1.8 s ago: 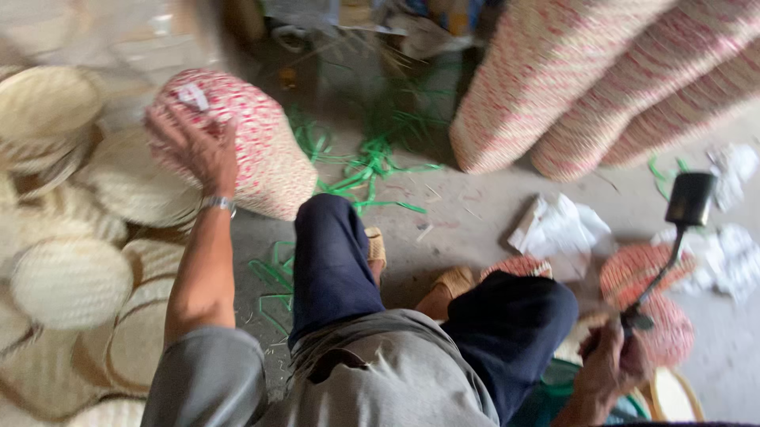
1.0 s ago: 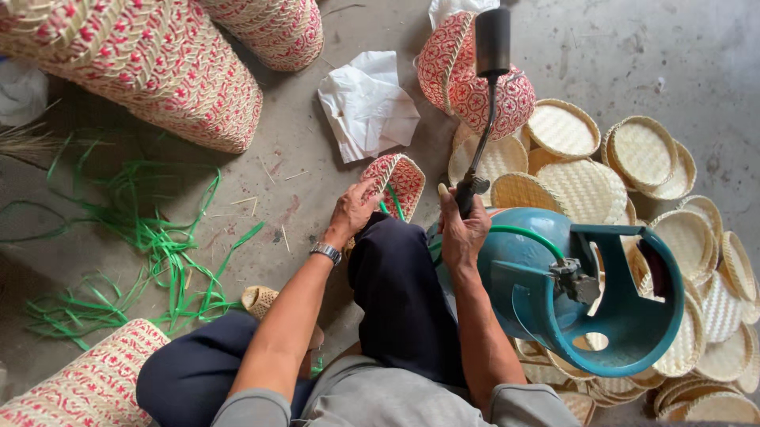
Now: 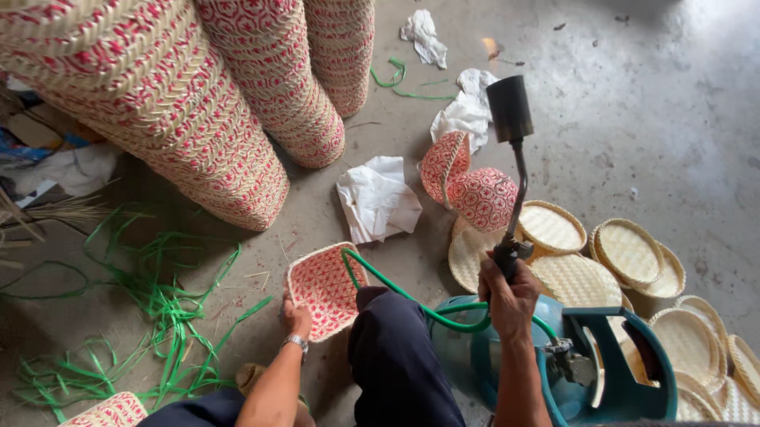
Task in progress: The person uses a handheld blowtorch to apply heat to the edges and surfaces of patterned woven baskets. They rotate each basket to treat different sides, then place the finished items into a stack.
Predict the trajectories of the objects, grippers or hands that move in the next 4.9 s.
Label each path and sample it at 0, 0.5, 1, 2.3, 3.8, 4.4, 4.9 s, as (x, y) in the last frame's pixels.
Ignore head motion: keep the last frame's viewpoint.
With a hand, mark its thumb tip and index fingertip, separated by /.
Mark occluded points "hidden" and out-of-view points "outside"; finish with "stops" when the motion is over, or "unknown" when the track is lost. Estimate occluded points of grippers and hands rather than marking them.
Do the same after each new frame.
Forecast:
gas blowtorch: (520, 190) (656, 225) (360, 327) (298, 352) (277, 359) (292, 364) (251, 417)
red patterned woven basket: (327, 291) (249, 338) (104, 322) (134, 332) (224, 323) (180, 328) (214, 337)
left hand: (301, 300)/(293, 298) (206, 366)/(198, 362) (110, 405)/(71, 392) outside/(66, 426) (177, 394)/(162, 384) (160, 406)/(100, 411) (171, 401)/(137, 395)
right hand: (488, 262)/(488, 258) (583, 300)/(584, 312) (420, 389)/(421, 368) (351, 391)/(376, 387) (320, 396)/(345, 382) (332, 400)/(357, 386) outside/(338, 424)

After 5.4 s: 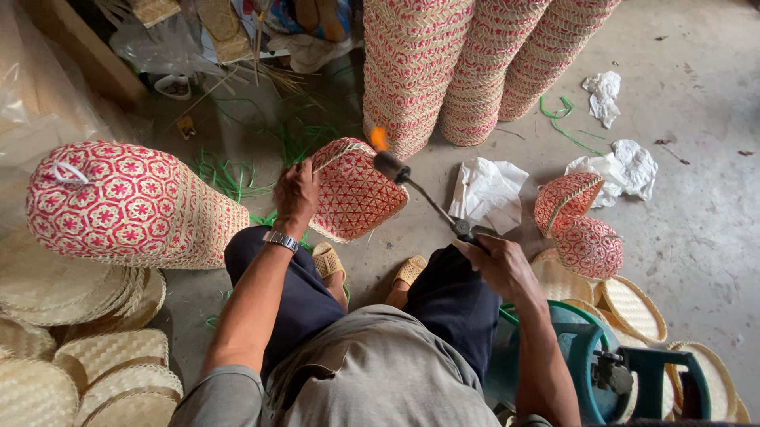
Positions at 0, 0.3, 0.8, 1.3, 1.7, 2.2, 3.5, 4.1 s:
gas blowtorch: (430, 202) (441, 156) (398, 138) (420, 135) (392, 200) (369, 207) (434, 194) (426, 196)
red patterned woven basket: (353, 190) (355, 192) (385, 220) (385, 201) (357, 167) (366, 169) (332, 169) (328, 153)
left hand: (317, 172)/(310, 166) (340, 158)/(338, 153) (402, 188)/(406, 165) (352, 245)/(359, 238) (337, 219)/(339, 212) (339, 217)/(336, 204) (311, 212)/(300, 191) (311, 200)/(299, 183)
right hand: (463, 244)/(471, 253) (445, 223)/(473, 222) (427, 193)/(444, 184) (442, 192)/(459, 188) (419, 228)/(433, 231) (407, 235)/(417, 233) (460, 228)/(473, 250) (450, 227)/(462, 244)

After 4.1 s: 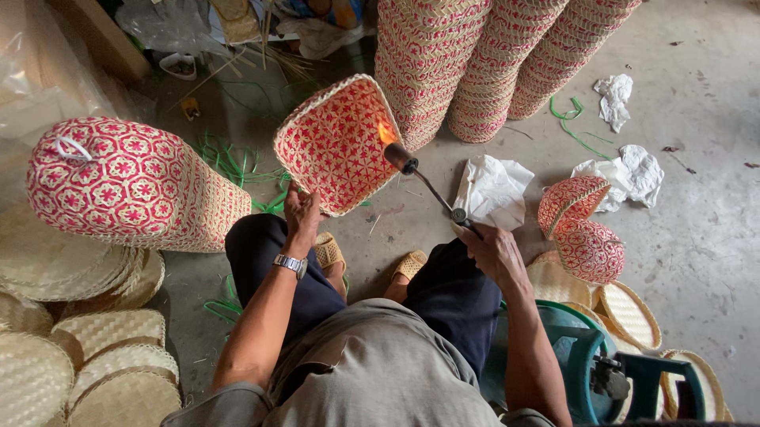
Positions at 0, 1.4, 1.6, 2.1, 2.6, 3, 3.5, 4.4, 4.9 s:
gas blowtorch: (436, 193) (406, 205) (472, 203) (461, 207) (458, 210) (455, 215) (450, 214) (462, 190) (458, 199)
red patterned woven basket: (337, 145) (376, 162) (350, 150) (341, 154) (329, 144) (338, 152) (352, 150) (337, 176) (330, 181)
left hand: (318, 192)/(306, 173) (335, 194)/(332, 184) (302, 173)/(297, 175) (287, 131)/(291, 108) (319, 113)/(323, 94) (329, 130)/(329, 103) (331, 141)/(329, 120) (305, 159)/(306, 162) (287, 155)/(289, 154)
right hand: (458, 226)/(469, 244) (444, 239)/(452, 248) (497, 245)/(500, 268) (497, 243)/(501, 267) (488, 244)/(491, 267) (489, 248)/(492, 271) (476, 247)/(482, 272) (493, 219)/(501, 248) (496, 230)/(504, 256)

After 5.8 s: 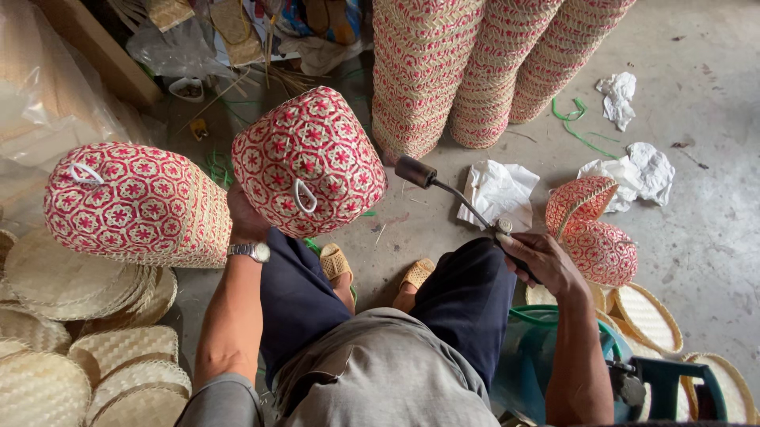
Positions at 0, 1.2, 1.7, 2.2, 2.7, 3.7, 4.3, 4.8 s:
gas blowtorch: (467, 204) (434, 213) (427, 207) (417, 194) (461, 190) (463, 175) (461, 180) (454, 190)
red patterned woven basket: (309, 161) (311, 140) (317, 141) (337, 151) (327, 156) (92, 183) (99, 183) (97, 180)
left hand: (243, 165)/(264, 148) (248, 161)/(262, 146) (262, 144)/(278, 149) (295, 156)/(302, 174) (267, 150)/(273, 145) (24, 239)/(26, 214) (107, 184)/(13, 179) (109, 162)/(49, 139)
right hand: (501, 235)/(509, 262) (477, 244)/(485, 268) (472, 241)/(480, 261) (460, 232)/(470, 252) (494, 222)/(502, 247) (496, 218)/(493, 229) (494, 226)/(492, 238) (488, 235)/(489, 250)

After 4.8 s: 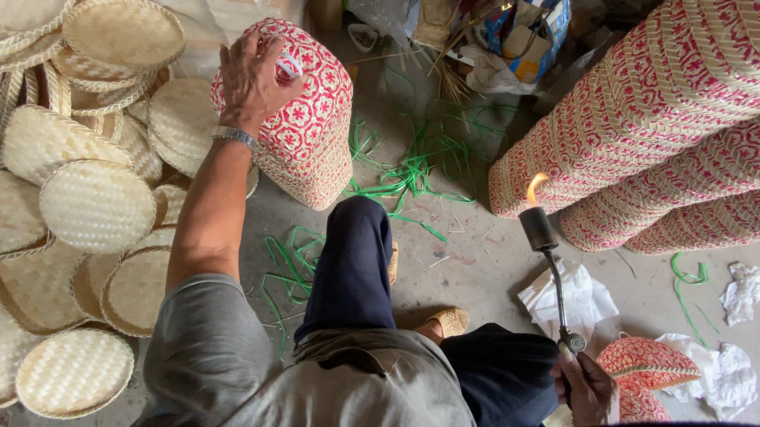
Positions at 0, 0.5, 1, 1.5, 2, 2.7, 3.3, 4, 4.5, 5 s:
gas blowtorch: (557, 288) (549, 290) (548, 289) (588, 308) (735, 406) (737, 370) (679, 301) (639, 260) (608, 263) (632, 262)
red patterned woven basket: (285, 89) (289, 86) (287, 92) (289, 92) (341, 102) stops
red patterned woven basket: (647, 361) (647, 361) (647, 361) (647, 361) (647, 361) (647, 361) (679, 366) (568, 293) (532, 276) (532, 276)
red patterned woven basket: (639, 407) (639, 407) (639, 407) (639, 407) (639, 407) (639, 407) (639, 407) (639, 407) (642, 402) (648, 336)
left hand: (303, 81)/(277, 38) (302, 78)/(277, 44) (294, 64)/(273, 29) (290, 64)/(268, 29) (332, 97)/(320, 65) (659, 361)/(662, 350) (649, 321)/(646, 317) (616, 294)/(610, 288) (591, 295)/(583, 289) (610, 302)/(604, 294)
right hand: (565, 352)/(554, 364) (555, 349)/(545, 363) (555, 347)/(546, 365) (579, 366)/(564, 374) outside (660, 364)/(676, 360) (642, 348)/(662, 374) (612, 331)/(617, 337) (649, 378)/(644, 385) (633, 326)/(636, 328)

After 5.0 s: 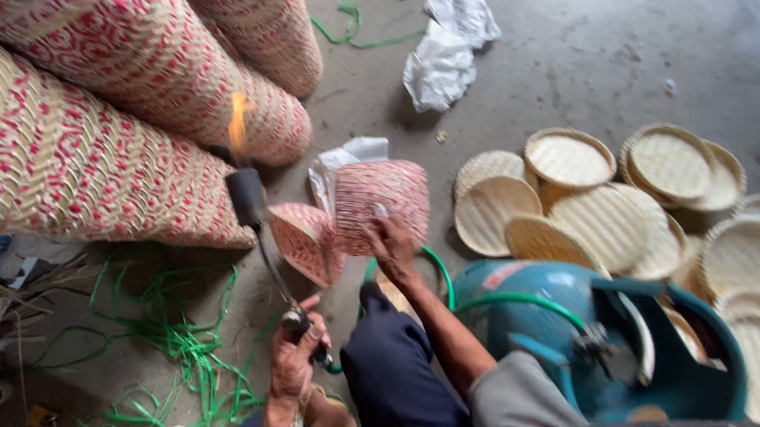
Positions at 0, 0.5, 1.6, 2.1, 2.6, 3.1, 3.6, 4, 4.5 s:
gas blowtorch: (273, 270) (156, 362) (193, 417) (217, 390) outside outside outside outside outside
red patterned woven basket: (381, 208) (286, 320) (304, 392) outside outside outside outside outside outside
left hand: (320, 326)/(317, 301) (241, 390)/(244, 357) outside outside outside outside outside outside outside
right hand: (368, 230)/(371, 222) (256, 317)/(234, 294) outside outside/(300, 419) outside outside outside outside outside

